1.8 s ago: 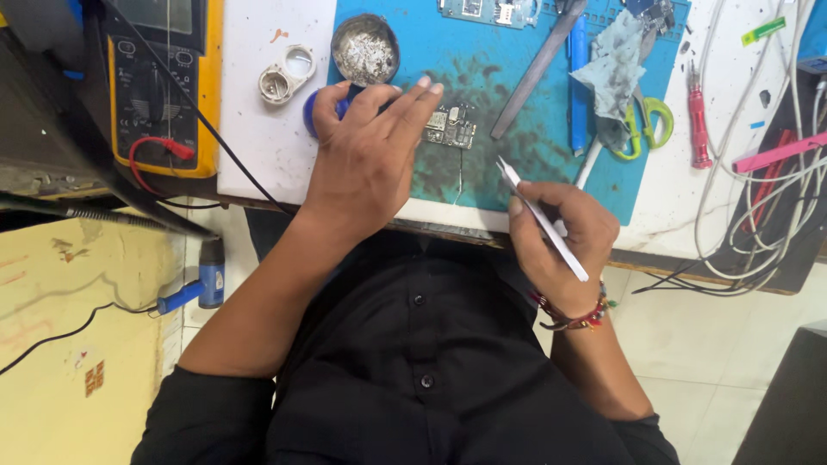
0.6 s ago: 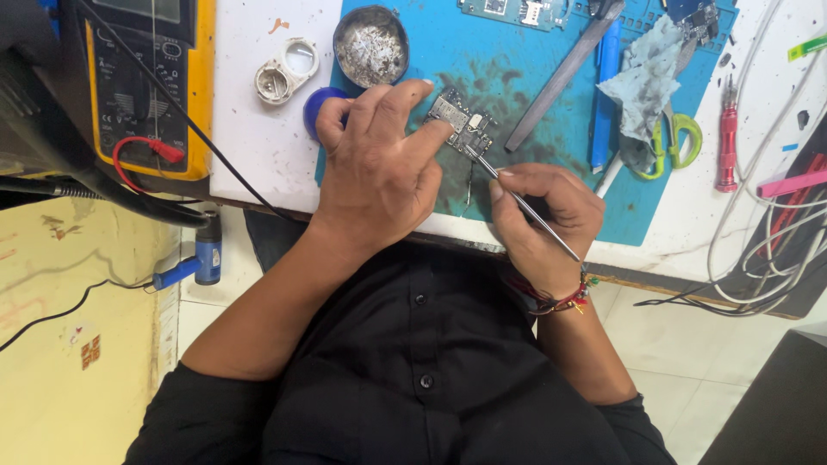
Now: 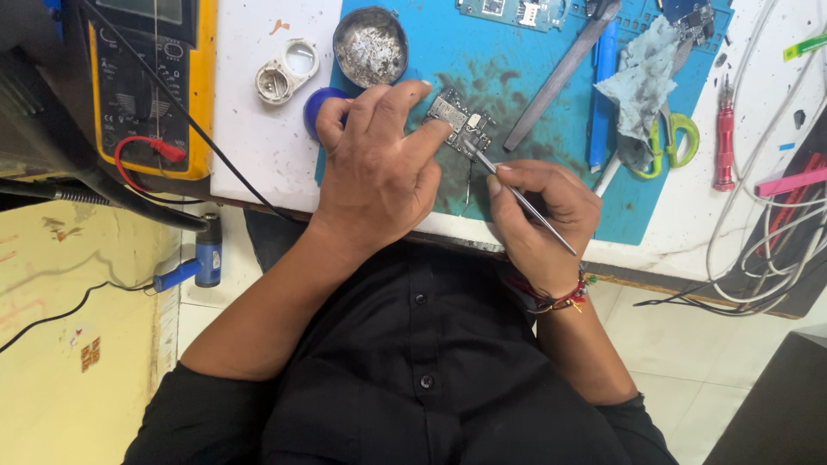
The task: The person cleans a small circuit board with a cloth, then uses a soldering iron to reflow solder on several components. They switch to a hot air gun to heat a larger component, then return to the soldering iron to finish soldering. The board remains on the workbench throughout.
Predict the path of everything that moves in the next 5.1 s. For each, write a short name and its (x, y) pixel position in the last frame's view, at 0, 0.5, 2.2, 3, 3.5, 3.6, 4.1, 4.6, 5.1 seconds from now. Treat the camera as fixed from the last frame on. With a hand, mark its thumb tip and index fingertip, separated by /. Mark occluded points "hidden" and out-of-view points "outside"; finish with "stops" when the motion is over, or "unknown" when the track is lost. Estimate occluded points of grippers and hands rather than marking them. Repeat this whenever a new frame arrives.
metal tweezers: (521, 199) (546, 189) hidden (667, 29) stops
blue desoldering wick spool: (324, 114) (324, 114) (276, 185) (408, 144) stops
soldering iron: hidden hidden (643, 128) (534, 212) (503, 220) stops
left hand: (427, 152)/(445, 127) (417, 152)/(434, 119) (299, 220)/(230, 168) (429, 165)/(409, 124) stops
right hand: (499, 181)/(504, 174) (520, 173)/(525, 152) (632, 8)/outside (537, 198)/(542, 183) (484, 204)/(496, 197) stops

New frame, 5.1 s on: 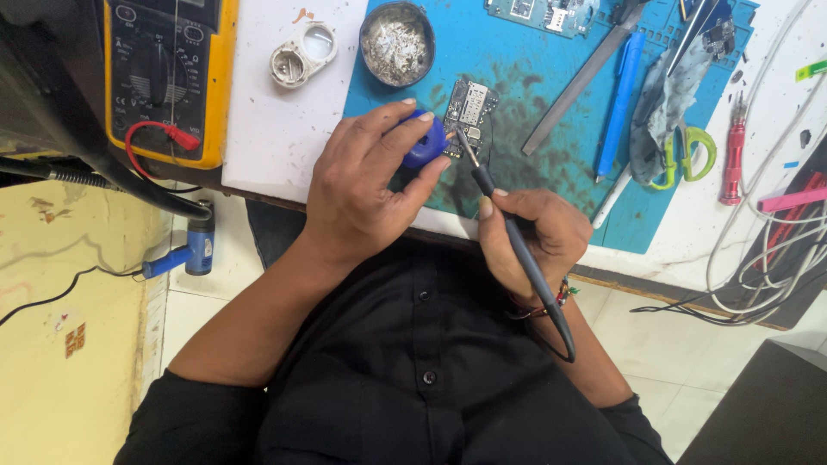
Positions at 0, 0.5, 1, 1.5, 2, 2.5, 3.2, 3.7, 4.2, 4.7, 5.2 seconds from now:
blue desoldering wick spool: (420, 141) (422, 142) (423, 142) (422, 142) (423, 142) (421, 138) (418, 127) stops
left hand: (441, 164)/(424, 118) (441, 166)/(427, 120) (441, 164)/(429, 122) (440, 166)/(428, 120) (440, 166)/(428, 120) (437, 161)/(428, 116) (434, 151)/(423, 101) stops

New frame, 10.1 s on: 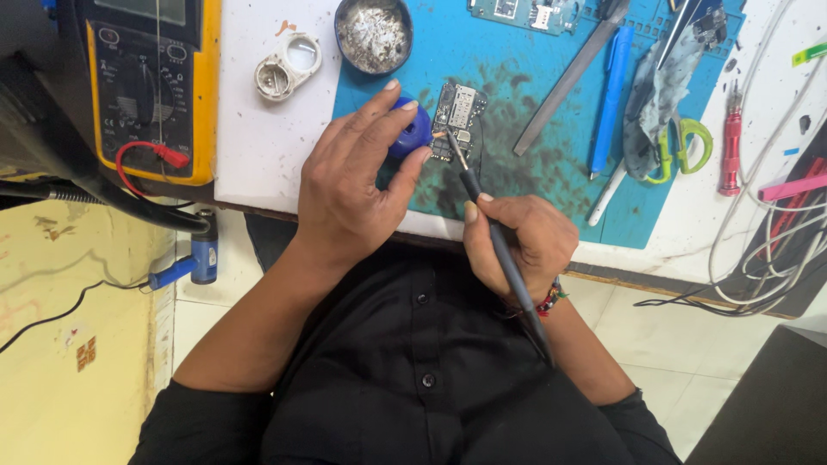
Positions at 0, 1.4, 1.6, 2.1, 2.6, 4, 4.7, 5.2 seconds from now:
blue desoldering wick spool: (407, 129) (405, 128) (405, 125) (405, 125) (404, 126) (406, 127) (406, 129) (385, 142)
soldering iron: (494, 226) (489, 235) (485, 234) (487, 237) (483, 229) (489, 229) (498, 233) (549, 276)
left hand: (422, 153)/(409, 108) (423, 153)/(411, 105) (421, 148)/(407, 104) (423, 151)/(409, 105) (422, 151)/(408, 104) (423, 151)/(409, 105) (422, 149)/(409, 108) (399, 154)/(384, 111)
right hand: (475, 202)/(489, 204) (473, 210)/(485, 212) (464, 213)/(477, 211) (466, 211)/(480, 213) (466, 209)/(477, 206) (469, 206)/(482, 204) (481, 209)/(495, 211) (531, 237)/(542, 234)

